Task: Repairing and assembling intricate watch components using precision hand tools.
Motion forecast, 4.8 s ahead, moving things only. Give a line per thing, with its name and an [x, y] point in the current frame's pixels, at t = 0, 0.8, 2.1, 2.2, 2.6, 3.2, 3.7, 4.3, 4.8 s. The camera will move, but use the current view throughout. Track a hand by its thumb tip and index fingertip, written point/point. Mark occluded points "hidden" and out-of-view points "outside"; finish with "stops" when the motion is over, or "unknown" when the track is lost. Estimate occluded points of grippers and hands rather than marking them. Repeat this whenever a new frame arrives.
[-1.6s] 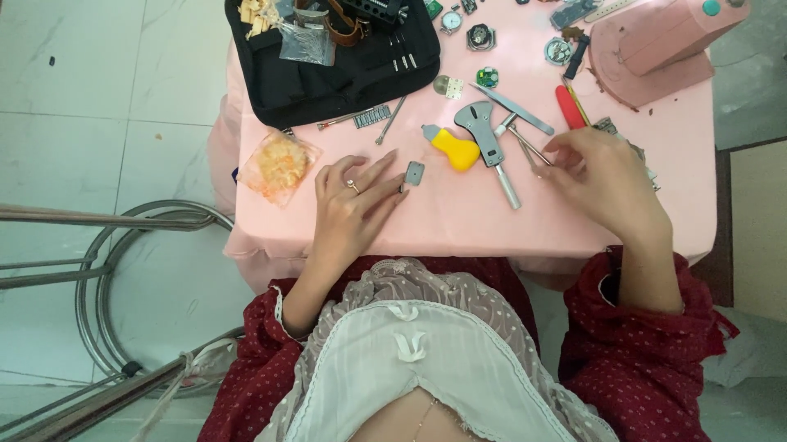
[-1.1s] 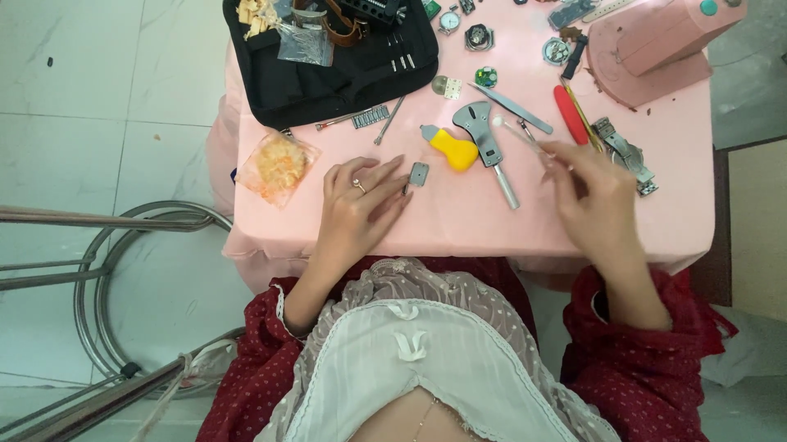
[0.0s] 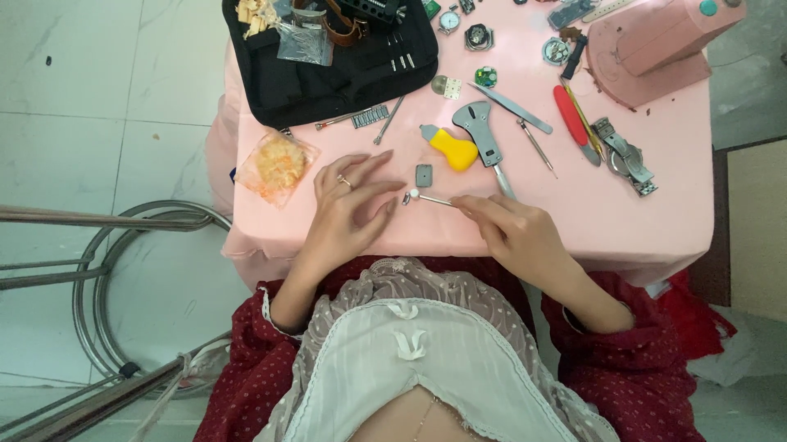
small watchmaker's hammer: [450, 203] hidden [427, 187] stops
small metal watch band link: [406, 199] [406, 199] [409, 141] hidden hidden hidden hidden hidden hidden
left hand: [397, 206]/[403, 189] [399, 203]/[393, 186] [401, 153]/[403, 139] [408, 156]/[410, 144] [404, 160]/[410, 149] [405, 162]/[413, 146] [406, 164]/[412, 151] [415, 176]/[416, 168] [409, 173]/[415, 168]
right hand: [477, 208]/[456, 202] [412, 203]/[413, 182] [411, 143]/[410, 134] [412, 146]/[409, 142] [408, 151]/[405, 145] [409, 158]/[410, 147] [408, 159]/[407, 148] [402, 187]/[405, 166] [405, 178]/[410, 163]

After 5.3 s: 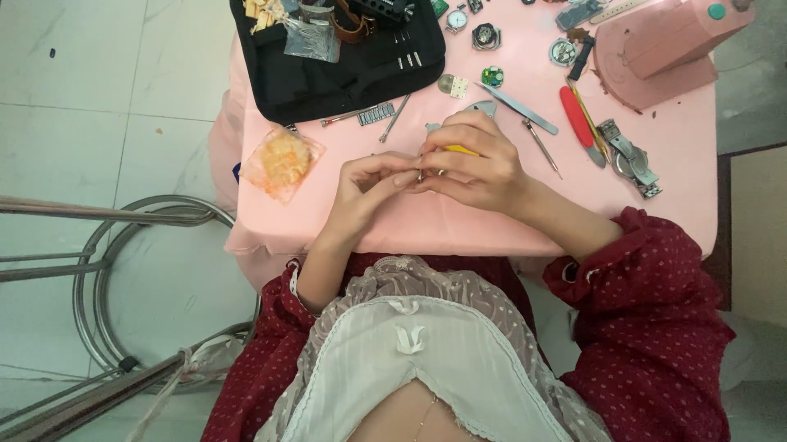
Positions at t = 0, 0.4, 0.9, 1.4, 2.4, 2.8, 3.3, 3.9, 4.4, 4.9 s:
left hand: [406, 175]/[419, 164] [410, 174]/[419, 159] [414, 174]/[414, 163] [406, 174]/[418, 166] [410, 181]/[423, 171] [412, 174]/[422, 157] [413, 181]/[420, 166] [406, 174]/[419, 163] [414, 179]/[419, 180] [413, 178]/[421, 175]

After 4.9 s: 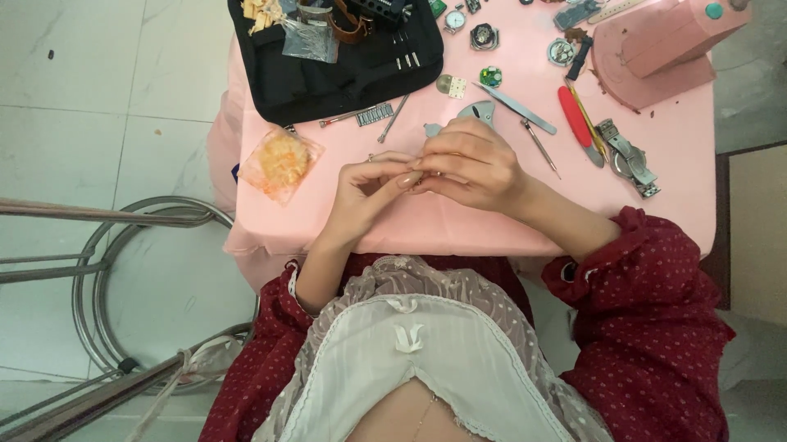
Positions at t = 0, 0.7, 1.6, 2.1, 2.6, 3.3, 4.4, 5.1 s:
small metal watch band link: hidden [419, 178] [416, 174] [417, 178] [418, 174] [416, 172] [406, 190] [406, 190]
left hand: [412, 179]/[420, 175] [404, 184]/[418, 171] [409, 184]/[419, 171] [408, 181]/[418, 169] [409, 184]/[418, 174] [409, 183]/[417, 171] [376, 202]/[386, 182] [398, 202]/[393, 175]
right hand: [412, 178]/[419, 166] [413, 177]/[420, 166] [412, 173]/[416, 162] [409, 177]/[412, 167] [409, 179]/[412, 167] [410, 177]/[408, 163] [397, 206]/[398, 183] [410, 177]/[410, 154]

